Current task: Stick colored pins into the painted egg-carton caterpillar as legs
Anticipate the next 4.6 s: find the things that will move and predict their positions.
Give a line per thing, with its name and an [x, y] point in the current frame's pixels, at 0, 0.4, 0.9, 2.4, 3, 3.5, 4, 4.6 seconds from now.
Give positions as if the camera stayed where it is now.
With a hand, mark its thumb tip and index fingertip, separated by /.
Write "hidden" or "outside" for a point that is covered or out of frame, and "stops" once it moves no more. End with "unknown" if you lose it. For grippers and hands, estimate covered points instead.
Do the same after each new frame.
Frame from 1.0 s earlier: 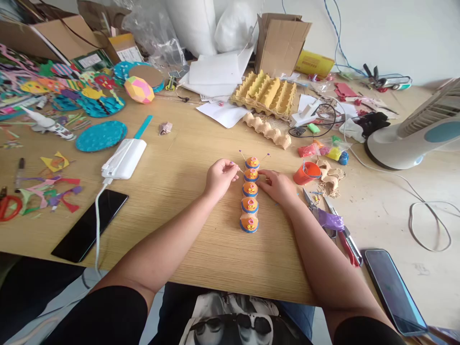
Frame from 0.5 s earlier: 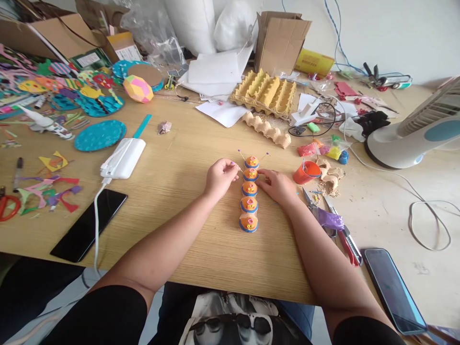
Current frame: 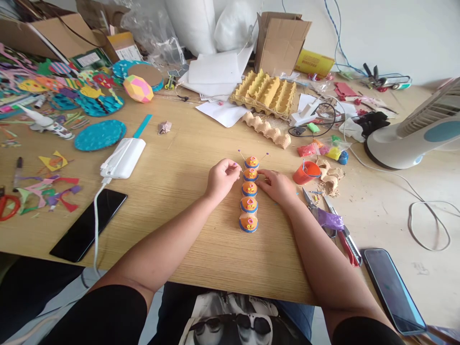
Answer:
toothpick piece: hidden hidden hidden hidden hidden hidden [268, 167] [262, 208]
left hand: [239, 169]/[237, 169] [240, 168]/[236, 169] [242, 171]/[240, 167] [242, 170]/[239, 167] [242, 172]/[240, 166] [243, 171]/[240, 165] [215, 163]/[202, 149] [262, 211]/[263, 204]
right hand: [258, 182]/[256, 173] [258, 182]/[256, 172] [258, 182]/[256, 172] [258, 182]/[256, 172] [258, 182]/[256, 172] [258, 182]/[256, 172] [273, 174]/[269, 167] [266, 207]/[269, 210]

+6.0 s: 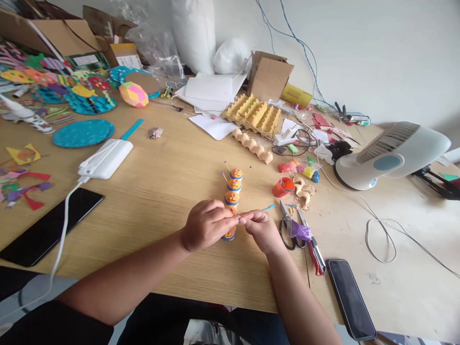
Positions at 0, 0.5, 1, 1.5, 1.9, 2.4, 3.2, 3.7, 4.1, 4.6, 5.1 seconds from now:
toothpick piece: [240, 218] [239, 218] [239, 218] [241, 219] [239, 219] [239, 215] [244, 215] [294, 182] hidden hidden hidden
left hand: [234, 220]/[242, 220] [234, 219]/[240, 219] [236, 219]/[239, 219] [236, 218]/[241, 218] [233, 218]/[239, 220] [233, 217]/[235, 216] [233, 211]/[235, 211] stops
right hand: [240, 219]/[239, 220] [239, 218]/[239, 219] [239, 220]/[239, 220] [240, 220]/[241, 220] [239, 220]/[240, 220] [243, 214]/[242, 218] [248, 209]/[249, 215] [294, 184]/[292, 193] [291, 183]/[287, 181] [286, 186]/[284, 185] [302, 180]/[300, 183]

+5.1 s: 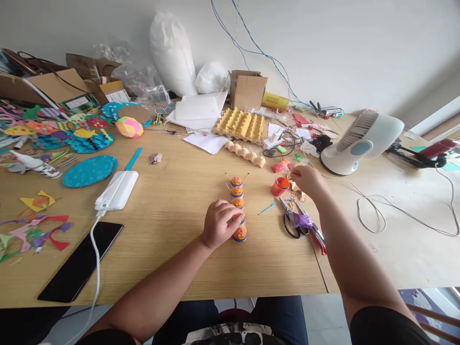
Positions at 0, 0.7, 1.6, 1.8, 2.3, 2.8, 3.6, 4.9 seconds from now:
long wooden toothpick: [289, 172] [247, 205] [245, 207] [247, 207] [246, 207] [245, 207] [244, 208] [242, 210]
left hand: [241, 215]/[242, 215] [235, 209]/[237, 207] [237, 209]/[238, 208] [238, 209]/[239, 208] [238, 210]/[240, 209] [238, 210]/[240, 208] stops
right hand: [294, 177]/[293, 179] [258, 201]/[258, 205] [251, 208]/[250, 209] [253, 205]/[251, 208] [253, 206]/[251, 208] [251, 206]/[250, 211] [251, 207]/[249, 212] [247, 212]/[247, 216]

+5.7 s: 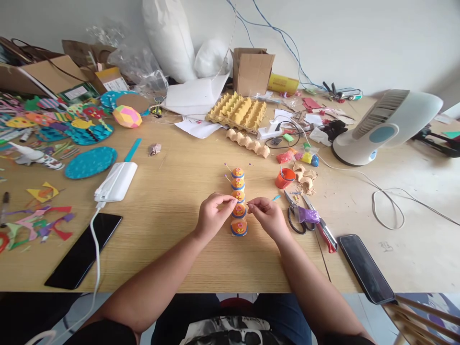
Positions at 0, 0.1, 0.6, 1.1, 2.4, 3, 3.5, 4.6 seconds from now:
left hand: [235, 200]/[236, 202] [235, 201]/[236, 201] [235, 201]/[236, 201] [236, 201]/[238, 203] [231, 195]/[232, 193] [228, 196]/[231, 195] [228, 198]/[230, 200] [242, 209]/[244, 210]

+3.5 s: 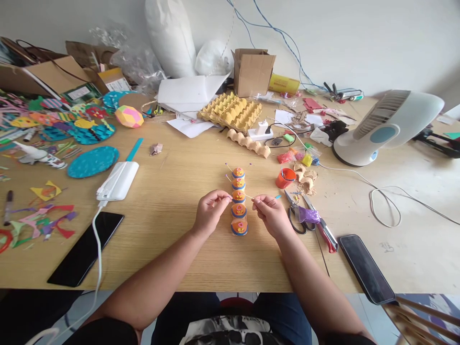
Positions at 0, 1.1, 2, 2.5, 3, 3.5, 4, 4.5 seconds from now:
long wooden toothpick: [249, 197] [245, 207] [245, 208] [245, 208] [245, 207] [245, 206] [247, 201] [244, 206]
left hand: [228, 197]/[230, 200] [242, 209]/[245, 210] [243, 211]/[247, 212] [243, 210]/[247, 211] [242, 209]/[246, 210] [242, 208]/[244, 210] [242, 208]/[241, 204] [244, 210]/[239, 204]
right hand: [254, 199]/[254, 204] [249, 207]/[248, 209] [246, 210]/[247, 210] [246, 210]/[247, 209] [246, 210]/[247, 210] [246, 209]/[248, 210] [251, 204]/[250, 206] [246, 209]/[243, 212]

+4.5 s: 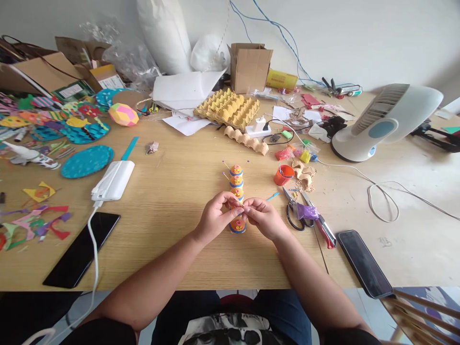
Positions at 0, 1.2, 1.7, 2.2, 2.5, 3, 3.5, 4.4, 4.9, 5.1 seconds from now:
long wooden toothpick: [241, 204] hidden [256, 182] [257, 182] [258, 179] [252, 185] [249, 189] [243, 201] stops
left hand: [242, 207]/[237, 202] [301, 186]/[310, 178] [371, 291]/[364, 286] unknown

